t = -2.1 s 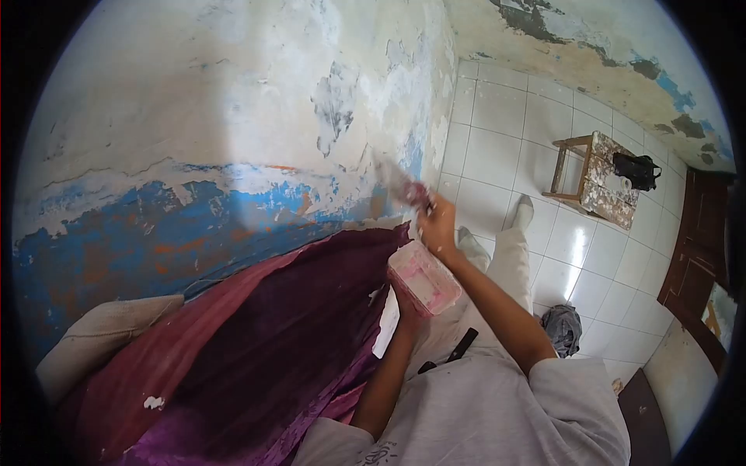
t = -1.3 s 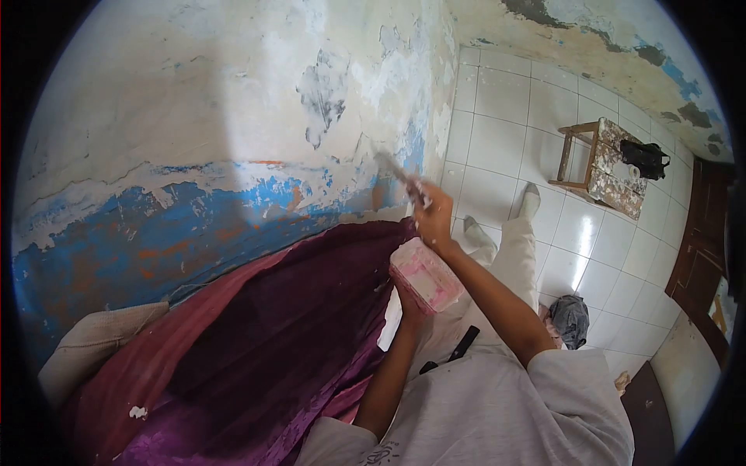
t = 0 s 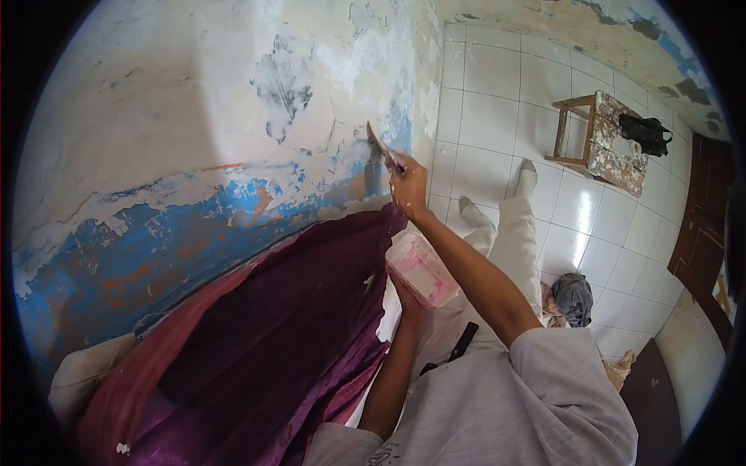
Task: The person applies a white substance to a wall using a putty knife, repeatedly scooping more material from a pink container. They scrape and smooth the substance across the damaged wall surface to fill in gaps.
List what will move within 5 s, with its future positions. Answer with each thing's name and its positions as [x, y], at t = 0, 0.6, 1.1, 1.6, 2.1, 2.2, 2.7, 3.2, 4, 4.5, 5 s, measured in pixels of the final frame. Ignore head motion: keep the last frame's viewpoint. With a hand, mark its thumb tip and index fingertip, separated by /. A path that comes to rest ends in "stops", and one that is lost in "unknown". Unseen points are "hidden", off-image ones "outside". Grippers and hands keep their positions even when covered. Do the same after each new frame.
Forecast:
red-stained putty knife: [382, 149] [388, 142] [403, 169] [389, 134] [416, 117] [397, 115] [423, 118] [392, 156] [387, 169] [381, 147] [389, 131]
pink plastic putty container: [422, 270] [427, 265] [429, 261] [429, 267] [436, 263] [435, 265] [440, 260] [438, 266] [438, 272] [431, 272] [429, 267]
left hand: [387, 272]/[410, 251] [390, 267]/[414, 247] [391, 260]/[413, 241] [394, 267]/[417, 252] [399, 262]/[419, 247] [398, 264]/[418, 250] [403, 258]/[423, 244] [406, 263]/[427, 249] [406, 268]/[425, 254] [400, 273]/[421, 257] [396, 270]/[417, 254]
right hand: [390, 165]/[388, 153] [396, 150]/[393, 145] [409, 176]/[400, 170] [394, 148]/[391, 143] [420, 125]/[415, 121] [399, 129]/[395, 122] [426, 121]/[422, 121] [403, 169]/[395, 157] [398, 178]/[391, 165] [387, 162]/[383, 151] [388, 147]/[385, 137]

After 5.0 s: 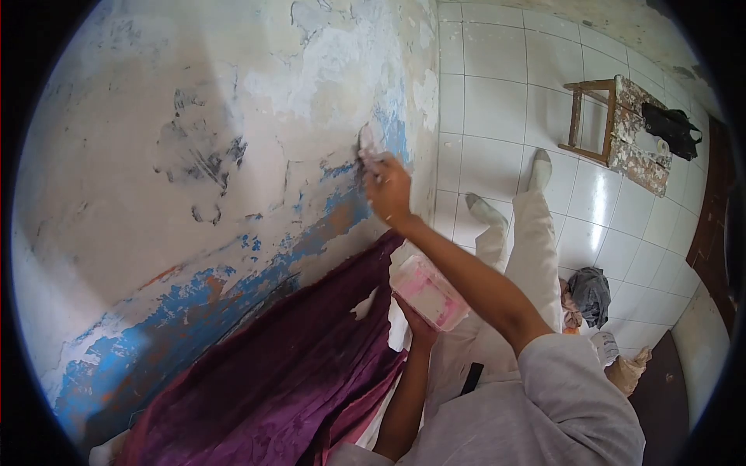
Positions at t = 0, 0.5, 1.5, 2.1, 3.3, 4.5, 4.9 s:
red-stained putty knife: [369, 150] [397, 160] [384, 140] [392, 160] [378, 114] [367, 183] [407, 152]
left hand: [394, 298]/[417, 277] [395, 295]/[418, 274] [389, 295]/[412, 276] [391, 288]/[414, 267] [384, 285]/[408, 264] [387, 280]/[409, 258] [388, 290]/[410, 269]
right hand: [370, 170]/[365, 158] [394, 164]/[393, 152] [400, 160]/[390, 140] [394, 165]/[388, 152] [373, 119]/[381, 125] [387, 204]/[379, 179] [422, 162]/[419, 145]

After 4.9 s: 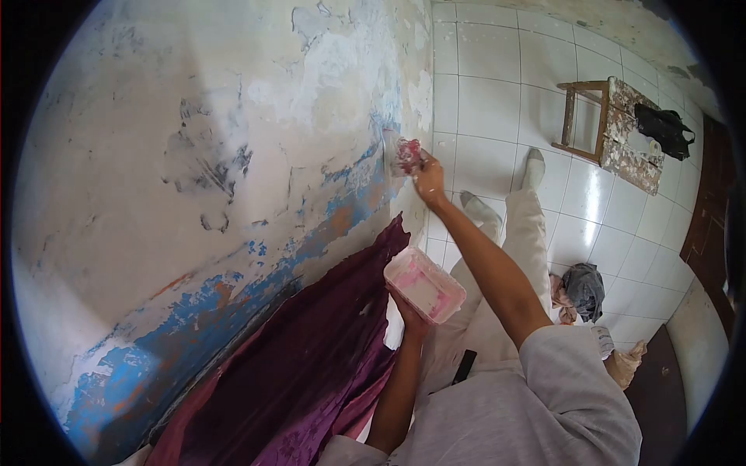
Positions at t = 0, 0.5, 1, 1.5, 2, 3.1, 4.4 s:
red-stained putty knife: [403, 155] [378, 209] [375, 182] [390, 182] [366, 168] [333, 165] [353, 101]
right hand: [418, 164]/[416, 148] [401, 222]/[389, 202] [388, 195]/[385, 183] [402, 198]/[395, 169] [383, 186]/[377, 165] [358, 189]/[347, 167] [354, 100]/[358, 105]

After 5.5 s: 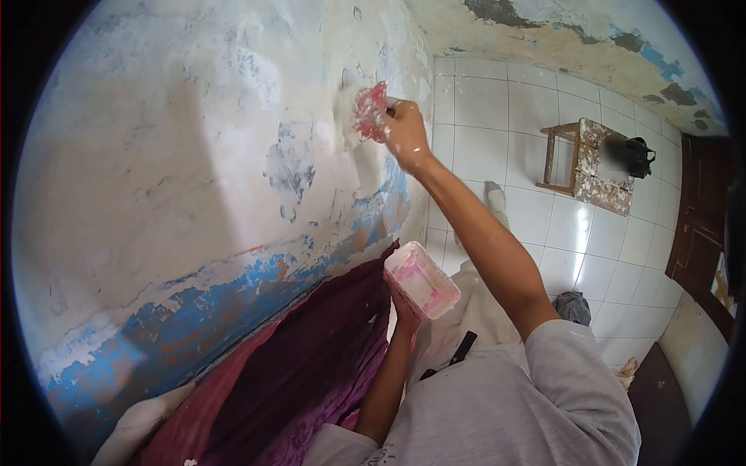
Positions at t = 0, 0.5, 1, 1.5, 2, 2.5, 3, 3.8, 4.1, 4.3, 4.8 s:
red-stained putty knife: [368, 112] [383, 150] [349, 114] [371, 153] [327, 51] [310, 200] [336, 136] [334, 127] [331, 181] [338, 206] [344, 254]
pink plastic putty container: [421, 280] [424, 269] [428, 256] [422, 252] [413, 236] [422, 271] [407, 251] [406, 256] [404, 268] [405, 284] [410, 304]
left hand: [383, 278]/[404, 259] [389, 268]/[409, 251] [391, 254]/[409, 236] [380, 259]/[400, 233] [369, 245]/[395, 217] [378, 260]/[391, 237] [364, 265]/[385, 234] [364, 269]/[383, 238] [363, 275]/[383, 248] [364, 287]/[384, 261] [377, 293]/[383, 269]
right hand: [373, 113]/[368, 118] [390, 157]/[389, 157] [358, 121]/[354, 127] [369, 142]/[372, 150] [331, 59]/[330, 53] [326, 237]/[312, 218] [333, 130]/[335, 137] [357, 145]/[338, 129] [351, 203]/[335, 187] [361, 228]/[344, 216] [371, 275]/[354, 266]

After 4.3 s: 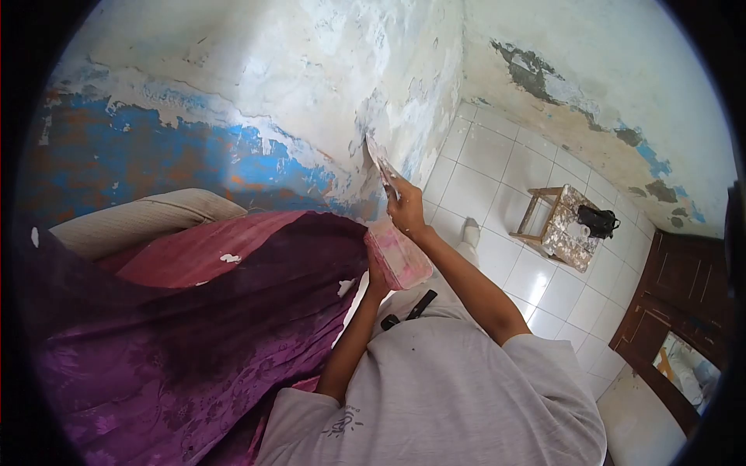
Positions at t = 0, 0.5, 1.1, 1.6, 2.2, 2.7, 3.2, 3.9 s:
red-stained putty knife: [381, 165] [368, 205] [388, 159] [370, 119] [380, 158] [397, 199] [373, 179] [390, 138]
pink plastic putty container: [399, 253] [394, 274] [395, 261] [398, 257] [392, 266] [392, 266] [387, 277] [389, 280]
left hand: [366, 243]/[386, 231] [371, 255]/[379, 240] [361, 251]/[388, 238] [363, 247]/[390, 233] [358, 256]/[381, 244] [358, 256]/[383, 245] [355, 270]/[379, 260] [358, 275]/[382, 264]
right hand: [390, 188]/[383, 173] [381, 230]/[373, 216] [388, 153]/[387, 163] [378, 109]/[374, 119] [384, 181]/[383, 167] [404, 216]/[400, 203] [385, 208]/[375, 192] [397, 173]/[395, 159]

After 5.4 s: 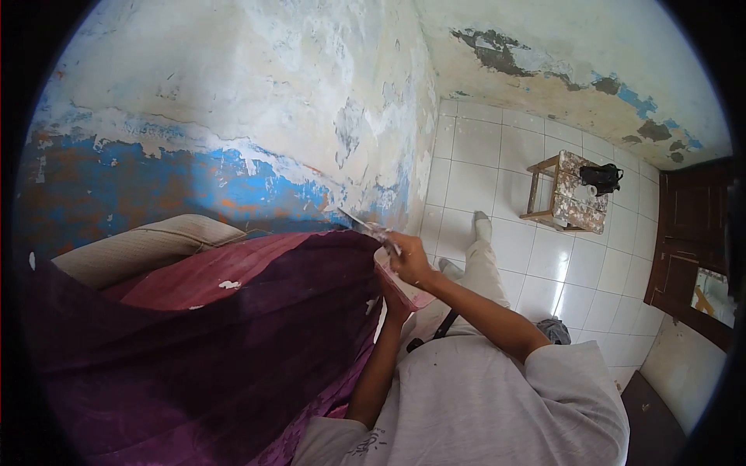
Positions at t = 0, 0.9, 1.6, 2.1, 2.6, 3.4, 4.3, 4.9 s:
red-stained putty knife: [368, 230] [429, 121] [453, 149] [428, 99] [410, 117] [419, 105] [393, 72] [379, 68]
pink plastic putty container: [403, 283] [413, 243] [435, 224] [431, 219] [419, 217] [424, 209] [418, 214] [416, 221]
left hand: [376, 273]/[393, 256] [376, 247]/[395, 228] [406, 228]/[417, 214] [401, 215]/[415, 207] [388, 211]/[405, 203] [394, 203]/[413, 194] [387, 208]/[404, 200] [388, 209]/[406, 201]
right hand: [390, 244]/[379, 231] [440, 123]/[431, 116] [462, 148]/[453, 147] [431, 111]/[427, 100] [422, 124]/[412, 117] [420, 111]/[418, 109] [395, 67]/[399, 78] [382, 84]/[378, 77]

